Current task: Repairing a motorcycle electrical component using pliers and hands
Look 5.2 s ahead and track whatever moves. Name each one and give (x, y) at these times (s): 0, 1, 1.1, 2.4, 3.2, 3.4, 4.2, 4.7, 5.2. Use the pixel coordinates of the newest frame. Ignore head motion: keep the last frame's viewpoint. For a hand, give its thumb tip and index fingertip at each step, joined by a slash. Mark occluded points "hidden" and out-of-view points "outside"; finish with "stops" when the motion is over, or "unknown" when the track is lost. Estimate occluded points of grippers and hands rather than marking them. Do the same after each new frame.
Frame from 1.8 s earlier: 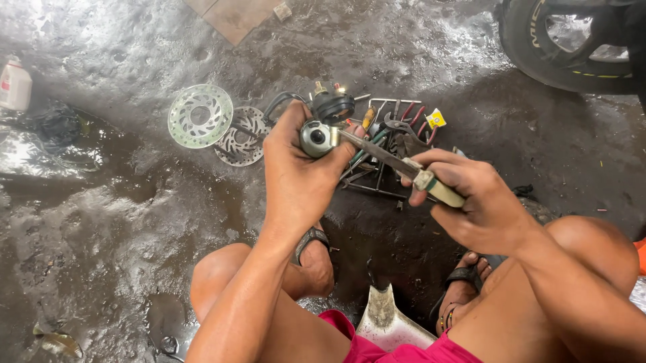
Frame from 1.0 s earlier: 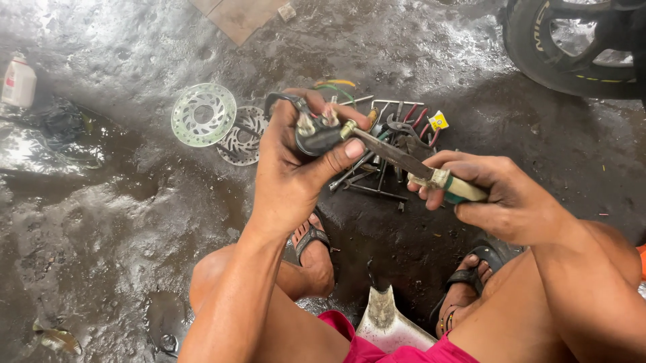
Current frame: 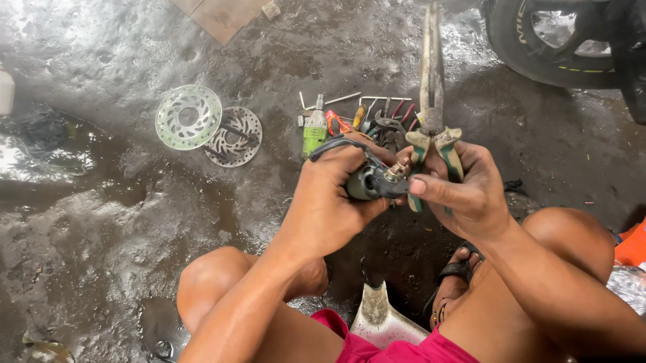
starter relay with metal can, black cap and wires: (371, 183) (371, 171) (377, 176) (383, 215) (391, 229) (397, 233) (370, 166) (351, 160) (319, 176)
long-nose pliers with cream and green handles: (432, 131) (476, 148) (469, 163) (505, 187) (540, 192) (541, 196) (481, 165) (433, 167) (510, 193)
small metal plunger: hidden (426, 209) (420, 225) (434, 250) (456, 263) (458, 267) (410, 186) hidden hidden
left hand: (398, 200)/(393, 168) (399, 195)/(378, 167) (392, 196)/(389, 163) (356, 210)/(384, 215) (393, 277)/(418, 230) (396, 282)/(415, 253) (373, 206)/(392, 165) (320, 128)/(352, 144) (292, 182)/(327, 173)
right hand: (413, 184)/(447, 184) (442, 212)/(484, 195) (438, 225)/(477, 208) (452, 250)/(492, 239) (478, 262)/(475, 243) (480, 267)/(519, 251) (420, 198)/(466, 210) (430, 222)/(425, 212) (545, 228)/(513, 227)

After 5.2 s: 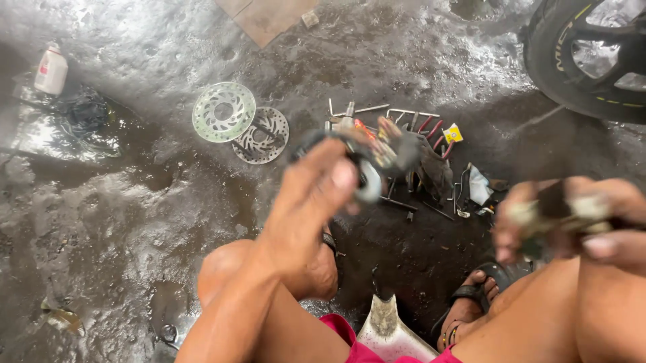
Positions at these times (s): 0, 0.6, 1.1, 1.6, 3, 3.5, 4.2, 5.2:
starter relay with metal can, black cap and wires: (370, 171) (417, 285) (334, 192) (346, 190) (341, 171) (351, 173) (343, 161) (351, 162)
long-nose pliers with cream and green handles: (555, 210) (552, 156) (442, 250) (428, 245) (403, 236) (404, 213) (432, 211) (444, 197)
left hand: (349, 172)/(374, 171) (382, 301)/(426, 261) (313, 145)/(344, 172) (323, 149)/(352, 176) (313, 119)/(346, 153) (336, 139)/(357, 165) (324, 122)/(346, 145) (332, 123)/(357, 155)
right hand: (591, 247)/(554, 244) (575, 212)/(547, 232) (463, 284)/(450, 281) (438, 277)/(442, 271) (414, 248)/(404, 275) (407, 234)/(393, 238) (441, 237)/(463, 246) (434, 222)/(464, 210)

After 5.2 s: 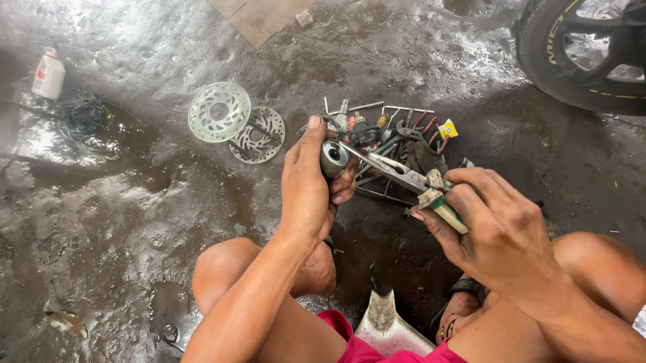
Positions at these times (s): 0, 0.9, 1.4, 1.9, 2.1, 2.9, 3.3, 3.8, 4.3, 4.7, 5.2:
starter relay with metal can, black cap and wires: (335, 155) (330, 153) (327, 163) (329, 190) (331, 195) (321, 135) (329, 144) (363, 147) (371, 148) (373, 149) (362, 154)
long-nose pliers with cream and green handles: (428, 188) (423, 188) (439, 183) (457, 193) (455, 192) (476, 143) (451, 166) (463, 160) (456, 164) (476, 158) (501, 150)
left hand: (316, 118)/(342, 149) (313, 113)/(335, 140) (311, 122)/(327, 146) (310, 127)/(345, 173) (310, 130)/(349, 176) (301, 116)/(316, 135) (360, 143)/(326, 133) (382, 164)/(365, 134) (385, 165)/(376, 135) (393, 165)/(374, 143) (362, 123)/(337, 153)
right hand: (419, 213)/(447, 200) (414, 213)/(432, 200) (440, 211)/(463, 198) (468, 222)/(471, 215) (467, 222)/(466, 217) (486, 158)/(470, 173) (470, 187)/(454, 202) (454, 189)/(483, 181) (445, 187)/(474, 180) (460, 187)/(494, 187) (484, 171)/(517, 179)

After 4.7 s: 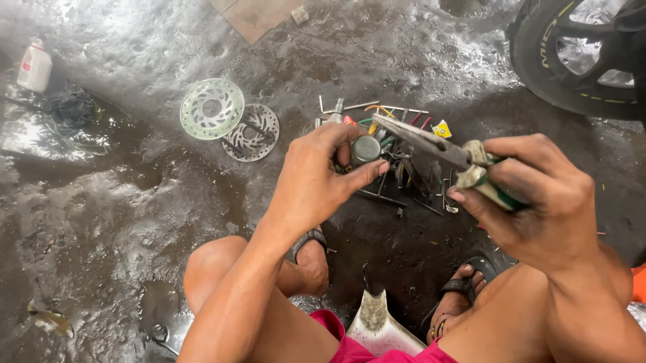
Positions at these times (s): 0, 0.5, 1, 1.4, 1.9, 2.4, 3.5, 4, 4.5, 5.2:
starter relay with metal can, black cap and wires: (366, 150) (356, 155) (357, 152) (359, 140) (364, 146) (359, 148) (367, 150) (372, 150) (372, 151) (343, 128)
long-nose pliers with cream and green handles: (469, 161) (495, 153) (474, 159) (450, 172) (484, 167) (460, 163) (452, 161) (478, 165) (466, 160) (446, 191)
left hand: (387, 166)/(368, 144) (356, 124)/(330, 154) (355, 121)/(340, 157) (375, 159)/(364, 129) (384, 160)/(363, 127) (378, 165)/(360, 131) (379, 168)/(365, 130) (385, 168)/(367, 130) (385, 170)/(365, 132) (328, 111)/(335, 133)
right hand: (454, 190)/(487, 190) (477, 174)/(510, 183) (460, 184)/(492, 191) (448, 197)/(471, 193) (470, 196)/(499, 190) (454, 186)/(472, 177) (450, 181)/(465, 167) (463, 185)/(482, 167) (459, 178)/(478, 167) (460, 221)/(448, 222)

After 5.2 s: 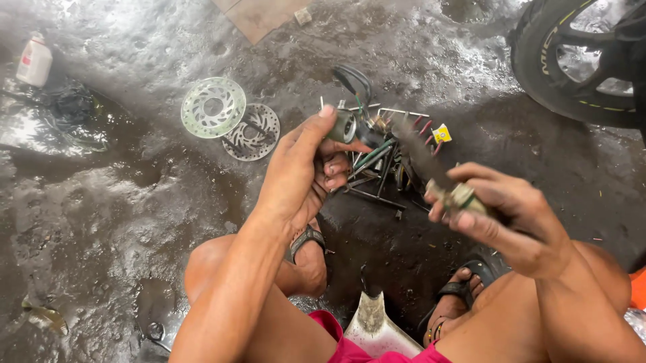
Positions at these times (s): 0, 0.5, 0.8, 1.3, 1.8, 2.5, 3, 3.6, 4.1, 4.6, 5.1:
starter relay with metal can, black cap and wires: (345, 127) (336, 122) (336, 128) (340, 131) (340, 131) (339, 135) (343, 147) (330, 141) (328, 139) (337, 144) (338, 129)
long-nose pliers with cream and green handles: (447, 192) (425, 186) (460, 179) (441, 193) (431, 190) (428, 181) (428, 194) (416, 200) (407, 206) (488, 144) (445, 141)
left hand: (332, 110)/(337, 132) (318, 103)/(315, 135) (316, 102)/(333, 145) (323, 110)/(341, 143) (320, 107)/(319, 145) (324, 114)/(329, 147) (329, 120)/(359, 135) (313, 111)/(343, 128) (311, 112)/(342, 130) (333, 135)/(331, 148) (343, 123)/(345, 125)
right hand: (460, 221)/(448, 222) (431, 208)/(449, 218) (461, 199)/(461, 207) (447, 211)/(439, 217) (437, 216)/(446, 211) (434, 209)/(440, 197) (427, 220)/(454, 216) (425, 223)/(423, 225) (426, 224)/(412, 237) (491, 160)/(479, 177) (453, 152)/(439, 155)

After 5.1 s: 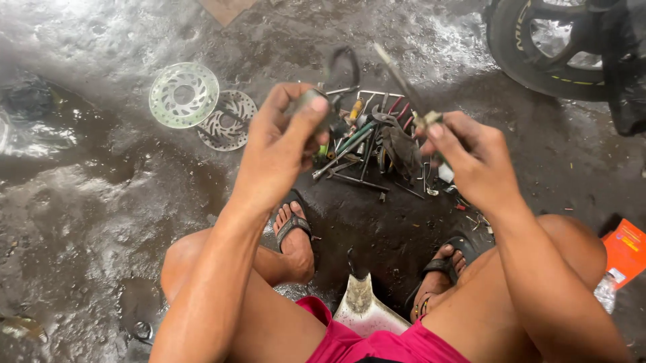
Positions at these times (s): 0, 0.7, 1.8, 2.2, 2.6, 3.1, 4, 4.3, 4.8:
starter relay with metal can, black cap and wires: (315, 109) (252, 68) (272, 77) (285, 74) (275, 75) (274, 82) (285, 71) (307, 68) (310, 92)
long-nose pliers with cream and green handles: (425, 118) (420, 181) stops
pliers with dark green handles and yellow trim: hidden hidden hidden hidden hidden hidden (421, 106) (414, 99) (357, 180)
left hand: (320, 102)/(322, 104) (267, 56)/(265, 71) (286, 72)/(278, 68) (301, 72)/(289, 67) (292, 70)/(282, 73) (289, 76)/(280, 75) (297, 49)/(302, 72) (298, 29)/(313, 59) (306, 57)/(323, 79)
right hand: (433, 129)/(420, 134) (375, 163)/(376, 156) (367, 159)/(376, 157) (375, 145)/(385, 153) (377, 140)/(388, 152) (365, 170)/(377, 171) (426, 130)/(422, 142) (437, 132)/(414, 130) (390, 224)/(345, 215)

